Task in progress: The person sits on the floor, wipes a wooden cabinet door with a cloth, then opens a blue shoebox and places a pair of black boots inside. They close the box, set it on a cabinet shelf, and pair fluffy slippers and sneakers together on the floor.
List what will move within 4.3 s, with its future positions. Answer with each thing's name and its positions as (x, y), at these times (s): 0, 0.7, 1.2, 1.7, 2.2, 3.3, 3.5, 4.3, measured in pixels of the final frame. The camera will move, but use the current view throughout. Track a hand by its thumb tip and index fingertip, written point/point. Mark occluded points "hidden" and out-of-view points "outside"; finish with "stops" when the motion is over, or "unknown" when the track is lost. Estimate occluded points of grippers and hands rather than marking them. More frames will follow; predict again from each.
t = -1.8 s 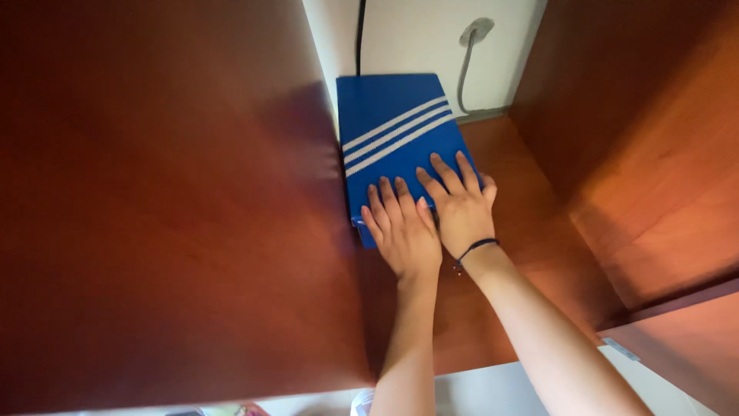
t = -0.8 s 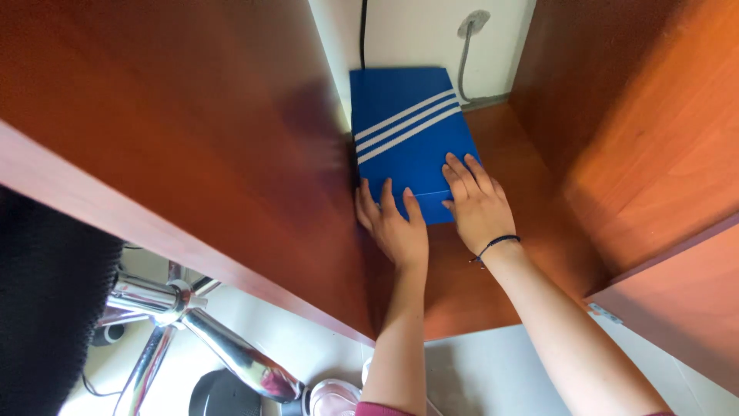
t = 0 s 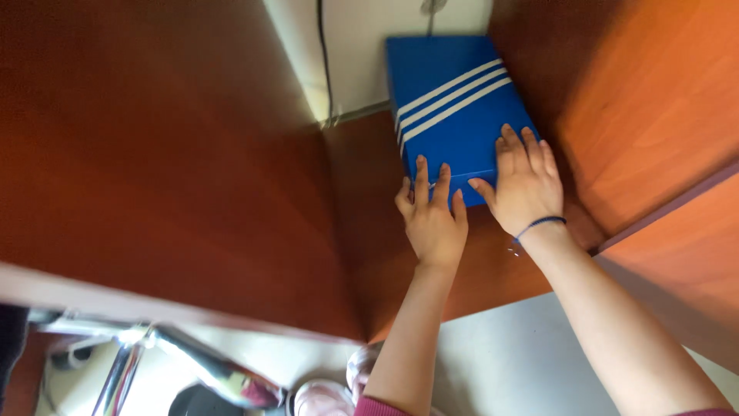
blue shoebox with white stripes: (460, 111) (462, 100) (457, 138) stops
left hand: (456, 197)/(445, 171) (475, 200)/(456, 149) (473, 251)/(451, 200) outside outside outside outside unknown
right hand: (472, 181)/(499, 139) (483, 169)/(508, 116) (494, 245)/(491, 194) outside outside outside outside outside

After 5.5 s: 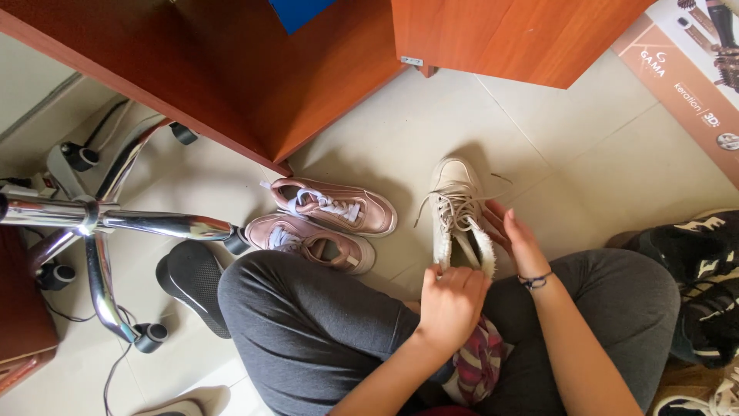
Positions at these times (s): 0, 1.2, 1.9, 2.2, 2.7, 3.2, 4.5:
left hand: (485, 286)/(480, 282) (452, 233)/(451, 213) (476, 240)/(453, 241) (467, 243)/(451, 248) (469, 253)/(449, 253) (442, 210)/(433, 199) (485, 222)/(480, 210)
right hand: (512, 210)/(489, 203) (463, 261)/(474, 229) (483, 234)/(476, 225) (480, 241)/(480, 224) (494, 237)/(501, 237) (510, 227)/(504, 206) (511, 272)/(507, 273)

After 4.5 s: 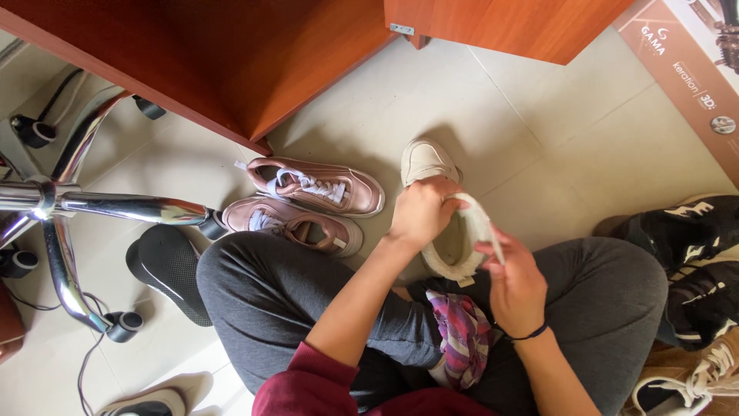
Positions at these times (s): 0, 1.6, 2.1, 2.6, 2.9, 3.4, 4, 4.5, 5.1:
beige fur-lined boot: (445, 210) hidden hidden outside (500, 266) (435, 204) (432, 196) stops

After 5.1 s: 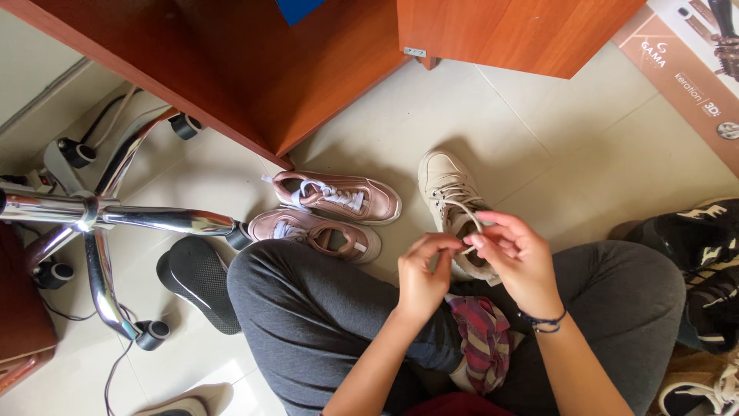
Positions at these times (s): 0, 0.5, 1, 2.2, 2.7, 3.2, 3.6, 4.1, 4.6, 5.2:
beige fur-lined boot: (458, 213) (475, 222) (471, 213) (468, 216) (469, 211) (461, 210) (442, 161) outside outside outside
left hand: (454, 246)/(457, 240) (463, 227)/(460, 214) (464, 220)/(454, 213) (458, 219)/(449, 215) (464, 235)/(462, 221) (458, 245)/(432, 221) (428, 205)/(428, 213) outside outside outside
right hand: (480, 241)/(481, 216) (532, 283)/(527, 273) (455, 249)/(455, 247) (451, 232)/(449, 228) (444, 234)/(439, 223) (489, 274)/(492, 250) (458, 237)/(502, 180) (350, 17)/outside outside outside

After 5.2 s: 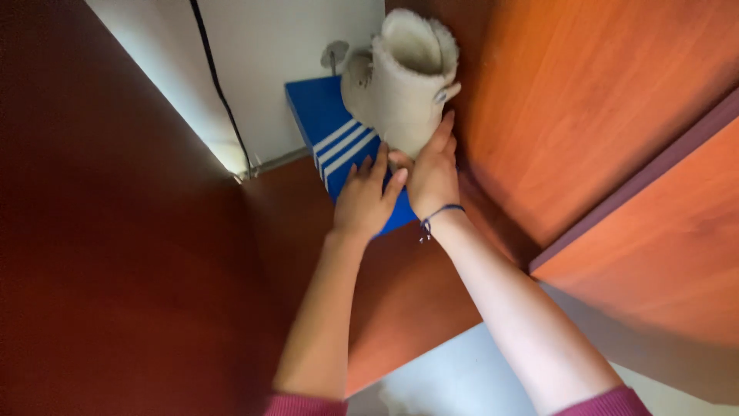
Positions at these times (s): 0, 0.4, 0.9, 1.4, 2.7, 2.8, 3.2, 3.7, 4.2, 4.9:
beige fur-lined boot: (401, 90) (390, 90) (382, 85) (383, 91) (362, 94) (362, 94) hidden hidden hidden hidden
left hand: (402, 172)/(381, 143) (403, 178)/(376, 137) (409, 171)/(364, 123) (405, 175)/(369, 120) (397, 319)/(358, 275) (389, 395)/(346, 344) outside outside outside unknown
right hand: (404, 151)/(453, 108) (413, 162)/(448, 117) (409, 172)/(425, 137) (417, 194)/(395, 150) outside/(431, 399) outside outside outside outside unknown

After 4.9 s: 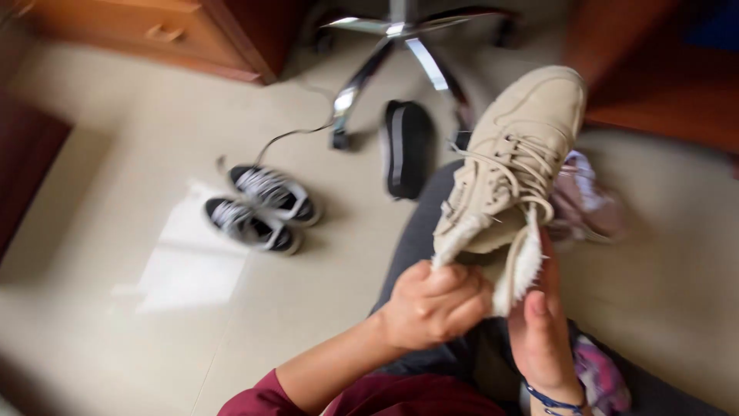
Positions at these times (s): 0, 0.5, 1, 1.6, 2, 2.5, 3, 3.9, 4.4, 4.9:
beige fur-lined boot: (510, 185) (730, 303) (692, 299) (713, 296) (701, 297) (719, 300) (719, 307) (690, 293) (686, 293) (678, 293)
left hand: (474, 298)/(485, 284) (672, 368)/(688, 365) (642, 358)/(651, 353) (684, 342)/(712, 323) (647, 325)/(683, 301) (688, 315)/(708, 303) (692, 333)/(710, 309) (671, 295)/(679, 290) (631, 299)/(668, 294) (653, 292)/(665, 286)
right hand: (534, 293)/(530, 229) (671, 350)/(695, 330) (650, 342)/(678, 324) (677, 349)/(695, 351) (707, 351)/(736, 331) (707, 351)/(737, 329) (714, 336)/(730, 340) (696, 311)/(716, 311) (699, 318)/(717, 324) (686, 316)/(696, 326)

